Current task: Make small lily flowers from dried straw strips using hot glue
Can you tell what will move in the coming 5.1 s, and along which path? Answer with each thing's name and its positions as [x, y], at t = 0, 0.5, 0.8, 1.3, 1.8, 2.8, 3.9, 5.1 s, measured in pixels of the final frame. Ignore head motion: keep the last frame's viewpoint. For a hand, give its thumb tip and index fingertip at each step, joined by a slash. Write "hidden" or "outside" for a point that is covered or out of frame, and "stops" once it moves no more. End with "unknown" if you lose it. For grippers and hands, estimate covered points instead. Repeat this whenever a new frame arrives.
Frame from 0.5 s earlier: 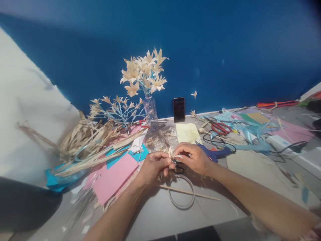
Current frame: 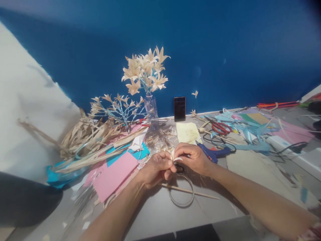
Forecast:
small straw lily flower: [174, 157] [174, 155] [172, 152] [171, 151] [172, 152] [168, 153] [171, 151] [167, 151]
blue hot glue gun: [214, 154] [214, 154] [214, 154] [214, 154] [214, 154] [214, 154] [214, 154] [201, 163]
left hand: [174, 162]/[172, 162] [176, 159]/[170, 161] [172, 156]/[168, 160] [171, 155]/[169, 156] [170, 155]/[168, 159] [167, 153]/[167, 156] [173, 155]/[170, 160] [170, 151]/[165, 156]
right hand: [175, 158]/[174, 161] [175, 157]/[176, 159] [174, 157]/[173, 160] [172, 157]/[172, 159] [173, 157]/[172, 162] [173, 157]/[169, 155] [174, 154]/[177, 157] [205, 163]/[196, 156]

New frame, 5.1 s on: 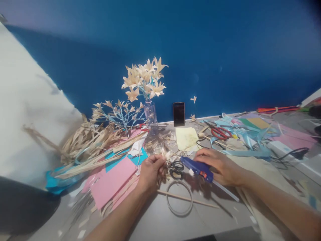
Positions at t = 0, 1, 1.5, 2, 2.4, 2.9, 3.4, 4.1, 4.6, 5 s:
blue hot glue gun: [199, 169] [191, 172] [191, 172] [195, 173] [193, 173] [191, 173] [196, 170] [192, 178] [193, 178] [211, 163]
left hand: [168, 157]/[163, 162] [169, 158]/[166, 165] stops
right hand: [203, 169]/[194, 162] [196, 172]/[188, 168] [196, 173]/[189, 168] [199, 172]/[191, 168] [197, 173]/[190, 169] [196, 174]/[189, 168] [200, 171]/[194, 165] [200, 175]/[192, 170] [201, 174]/[192, 169] [225, 165]/[211, 159]

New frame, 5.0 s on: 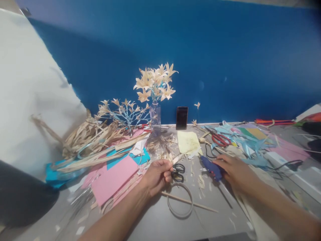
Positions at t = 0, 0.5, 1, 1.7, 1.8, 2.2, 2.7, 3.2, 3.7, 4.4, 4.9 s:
blue hot glue gun: [212, 168] [221, 166] stops
left hand: [174, 164]/[170, 168] [178, 168]/[174, 172] [179, 169]/[176, 173] [180, 170]/[178, 175] [180, 170]/[179, 176] [180, 170]/[179, 175] [176, 166]/[176, 168] [178, 166]/[174, 169] [177, 164]/[174, 169] [178, 166]/[176, 168] [178, 166]/[174, 172]
right hand: [225, 171]/[212, 164] [188, 165]/[183, 163] [181, 166]/[180, 168] [181, 166]/[180, 169] [181, 166]/[180, 168] [182, 166]/[180, 167] [180, 166]/[179, 169] [178, 167]/[179, 171] [178, 166]/[181, 171] [178, 165]/[179, 171] [178, 166]/[178, 171]

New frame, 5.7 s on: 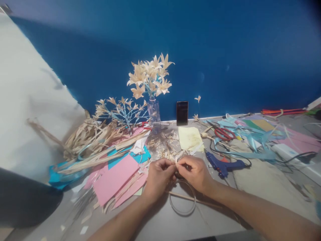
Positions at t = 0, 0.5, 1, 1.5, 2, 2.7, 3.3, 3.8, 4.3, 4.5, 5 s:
small straw lily flower: [175, 162] [175, 162] [175, 159] [176, 159] [178, 162] [178, 164] [177, 161] [180, 167] [180, 171] stops
left hand: [177, 166]/[174, 170] [176, 166]/[174, 169] [175, 163]/[174, 166] [174, 164]/[174, 168] [178, 167]/[177, 171] [179, 172]/[177, 173] [176, 168]/[178, 170] [176, 171]/[180, 174] [175, 171]/[179, 175] [176, 174]/[179, 177] [180, 177]/[180, 180]
right hand: [179, 165]/[179, 171] [177, 165]/[176, 170] [179, 162]/[176, 167] [186, 157]/[184, 159] [187, 158]/[184, 161] [189, 165]/[182, 164] [188, 156]/[187, 160] [180, 169]/[183, 173] [183, 171]/[184, 173] [184, 172]/[184, 175] [182, 170]/[184, 175]

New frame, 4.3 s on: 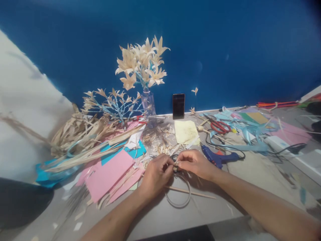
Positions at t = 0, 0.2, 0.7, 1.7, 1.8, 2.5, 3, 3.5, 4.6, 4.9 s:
small straw lily flower: [175, 165] [176, 166] [177, 166] [171, 155] [168, 154] [154, 146] [153, 144] [154, 145] [166, 153] [164, 150]
small straw petal: hidden hidden hidden hidden hidden hidden hidden [162, 123] [168, 149] [167, 149]
left hand: [170, 166]/[174, 170] [171, 169]/[174, 171] [175, 171]/[175, 175] [172, 161]/[169, 164] [170, 159]/[166, 162] [159, 150]/[155, 154] [157, 147]/[153, 152] [157, 147]/[153, 153] [170, 156]/[165, 159] [168, 153]/[162, 158]
right hand: [178, 166]/[179, 168] [180, 166]/[179, 169] [177, 165]/[179, 169] [177, 154]/[180, 159] [178, 151]/[181, 157] unknown

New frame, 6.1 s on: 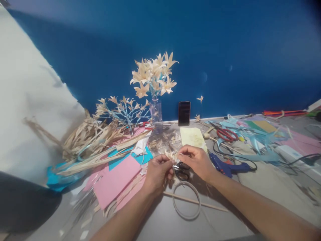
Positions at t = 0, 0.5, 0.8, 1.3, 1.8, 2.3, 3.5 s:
small straw lily flower: [171, 157] [175, 158] [176, 160] [177, 161] [177, 159] [174, 158] [178, 159]
left hand: [176, 160]/[169, 163] [178, 163]/[173, 166] [181, 166]/[175, 167] [184, 169]/[177, 168] [182, 166]/[179, 168] [179, 161]/[177, 166] [179, 159]/[178, 166]
right hand: [178, 155]/[179, 157] [180, 152]/[182, 154] [179, 154]/[181, 156] [179, 156]/[180, 156] [180, 154]/[182, 155] [179, 156]/[180, 157] [217, 170]/[212, 171]

